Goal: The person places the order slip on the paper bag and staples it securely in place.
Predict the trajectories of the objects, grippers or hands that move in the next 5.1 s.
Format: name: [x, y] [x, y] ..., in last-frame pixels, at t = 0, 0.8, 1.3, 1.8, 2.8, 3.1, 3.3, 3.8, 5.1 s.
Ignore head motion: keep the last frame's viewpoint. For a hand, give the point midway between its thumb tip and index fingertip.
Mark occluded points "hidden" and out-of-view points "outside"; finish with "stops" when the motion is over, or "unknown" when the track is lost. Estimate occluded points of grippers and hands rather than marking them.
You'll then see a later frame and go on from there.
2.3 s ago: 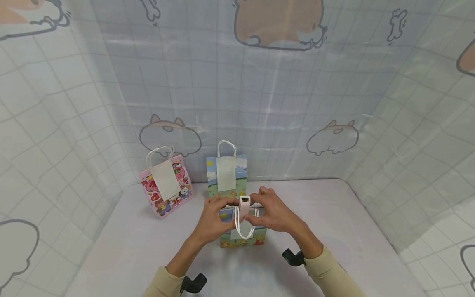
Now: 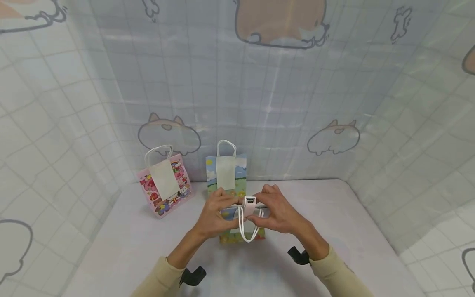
blue landscape paper bag with order slip: [242, 226] [240, 228] [241, 235] [245, 237] [240, 223] [240, 223] [240, 223] [240, 222] [245, 215]
pink and white stapler: [249, 205] [249, 210] [250, 217] [252, 212] [257, 203] [260, 201] [266, 197] [263, 203] [270, 196]
left hand: [239, 213] [239, 217] [239, 227] [240, 222] [236, 211] [236, 206] [236, 203] [236, 200] [223, 205]
right hand: [243, 215] [239, 219] [243, 230] [244, 226] [249, 216] [248, 210] [252, 203] [250, 210] [255, 202]

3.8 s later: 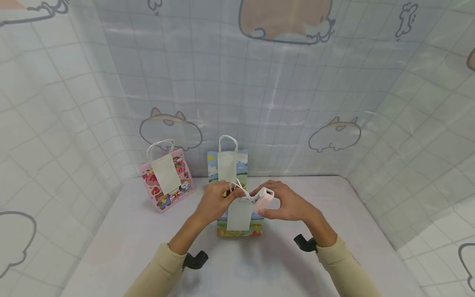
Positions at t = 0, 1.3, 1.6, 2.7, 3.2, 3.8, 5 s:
blue landscape paper bag with order slip: [240, 217] [246, 210] [247, 206] [252, 196] [255, 195] [261, 190] [270, 209]
pink and white stapler: [263, 199] [271, 192] [274, 188] [286, 174] [291, 170] [295, 166] [315, 157]
left hand: [237, 195] [223, 200] [219, 206] [219, 221] [224, 223] [226, 221] [226, 227]
right hand: [250, 206] [256, 198] [259, 195] [270, 181] [274, 175] [278, 169] [295, 158]

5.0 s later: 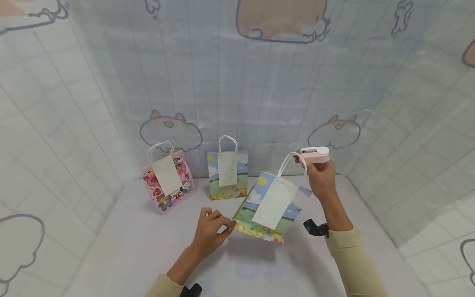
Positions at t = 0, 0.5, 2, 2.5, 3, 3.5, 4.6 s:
blue landscape paper bag with order slip: [270, 207] [267, 199] [265, 199] [264, 199] [260, 204] [248, 195] [240, 196]
pink and white stapler: [313, 155] [300, 159] [293, 157] [289, 157] [283, 161] [291, 163] [294, 221]
left hand: [227, 226] [230, 229] [225, 229] [226, 206] [230, 183] [230, 180] [219, 179]
right hand: [294, 156] [286, 166] [279, 160] [276, 161] [270, 165] [279, 172] [294, 231]

